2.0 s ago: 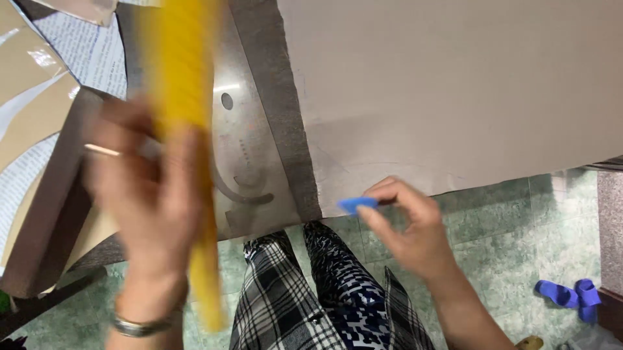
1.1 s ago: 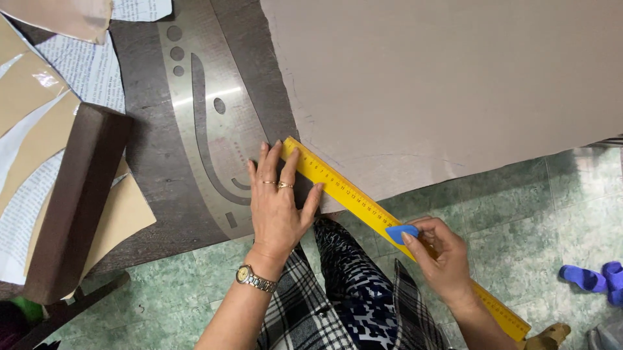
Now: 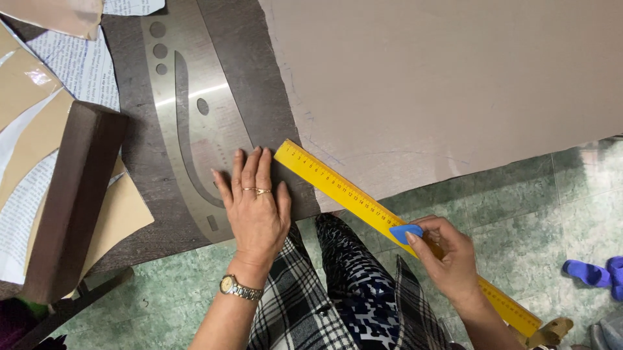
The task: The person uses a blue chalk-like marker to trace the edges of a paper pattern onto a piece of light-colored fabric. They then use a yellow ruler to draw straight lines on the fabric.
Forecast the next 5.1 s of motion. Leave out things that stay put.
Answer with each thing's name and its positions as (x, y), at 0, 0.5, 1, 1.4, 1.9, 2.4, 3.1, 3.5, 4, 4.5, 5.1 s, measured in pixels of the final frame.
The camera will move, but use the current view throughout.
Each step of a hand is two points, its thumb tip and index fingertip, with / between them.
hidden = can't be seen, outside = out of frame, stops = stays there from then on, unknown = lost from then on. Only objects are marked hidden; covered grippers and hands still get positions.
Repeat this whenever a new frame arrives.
yellow straight ruler: (404, 243) (407, 242) (408, 242) (408, 242) (405, 236) (397, 239) (397, 239) (391, 234) (386, 233) stops
blue tailor's chalk: (406, 232) (406, 230) (406, 230) (406, 230) (401, 192) (394, 222) (395, 221) (326, 152) (300, 141) (323, 155) (320, 155)
left hand: (285, 183)/(271, 151) (319, 183)/(301, 152) (318, 183)/(302, 152) (318, 182)/(302, 152) (320, 182)/(303, 152) (318, 184)/(299, 154) (318, 184)/(299, 154) (315, 186)/(307, 161) (311, 197)/(313, 167) (310, 197)/(313, 167) (317, 204)/(325, 177)
right hand: (409, 237)/(413, 231) (409, 235)/(411, 228) (410, 236)/(412, 228) (410, 236)/(412, 229) (404, 197)/(411, 192) (396, 223)/(400, 223) (398, 224)/(401, 221) (332, 156)/(335, 148) (307, 144)/(307, 138) (330, 159)/(328, 155) (328, 158)/(328, 155)

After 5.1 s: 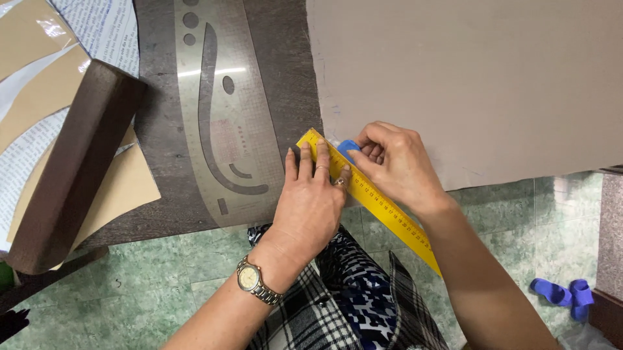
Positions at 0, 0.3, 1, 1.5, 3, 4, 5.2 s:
yellow straight ruler: (406, 231) (410, 235) (415, 234) (327, 192) (281, 186) (166, 172) (194, 164)
blue tailor's chalk: (349, 150) (387, 185) (408, 242) (368, 232) (448, 131) (456, 176) (409, 171)
dark brown wooden block: (75, 165) (75, 165) (75, 165) (75, 165) (63, 34) (65, 16) (65, 16)
left hand: (337, 199)/(346, 173) (335, 200)/(347, 173) (323, 190)/(308, 179) (285, 141)/(267, 132) (75, 64)/outside (282, 161)/(301, 132) (304, 163)/(326, 138)
right hand: (357, 154)/(357, 151) (393, 192)/(396, 187) (415, 249)/(414, 240) (378, 232)/(381, 223) (456, 134)/(463, 135) (457, 180)/(460, 185) (413, 174)/(419, 171)

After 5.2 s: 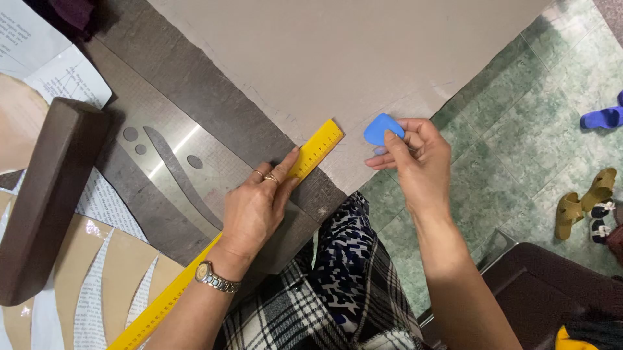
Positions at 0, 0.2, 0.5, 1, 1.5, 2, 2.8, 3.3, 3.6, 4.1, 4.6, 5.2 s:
yellow straight ruler: (212, 247) (212, 247) (211, 245) (212, 243) (213, 245) (201, 249) (135, 250) (96, 234) (107, 214) (110, 206) stops
blue tailor's chalk: (384, 130) (381, 130) (374, 133) (353, 144) (345, 147) (319, 194) (362, 126) (348, 126) (336, 123) (326, 124) (323, 125) (298, 136)
left hand: (296, 183)/(298, 151) (295, 183)/(298, 151) (295, 182)/(298, 149) (294, 180)/(298, 148) (292, 181)/(298, 150) (284, 180)/(285, 150) (221, 176)/(221, 148) (223, 165)/(229, 139) (228, 157)/(234, 133) (231, 155)/(240, 132) stops
right hand: (388, 132)/(392, 124) (386, 131)/(389, 124) (378, 136)/(384, 123) (356, 145)/(362, 134) (346, 148)/(352, 140) (322, 201)/(323, 182) (365, 130)/(371, 125) (349, 123)/(354, 119) (338, 122)/(343, 115) (325, 126)/(332, 120) (322, 128)/(328, 123) (300, 140)/(303, 137)

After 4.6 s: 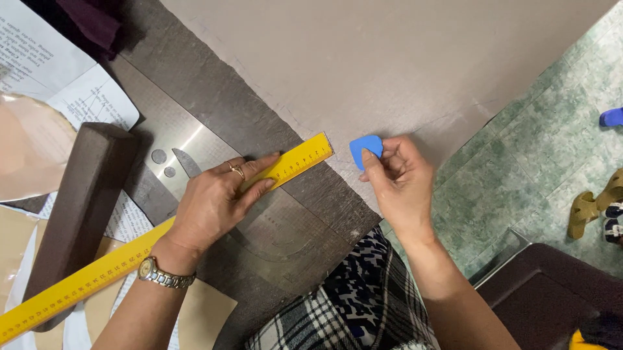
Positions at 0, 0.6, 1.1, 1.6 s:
blue tailor's chalk: (366, 151) (340, 162) (337, 162) (351, 178)
right hand: (365, 153)/(371, 149) (341, 166)/(345, 163) (341, 165)/(343, 163) (351, 186)/(353, 184)

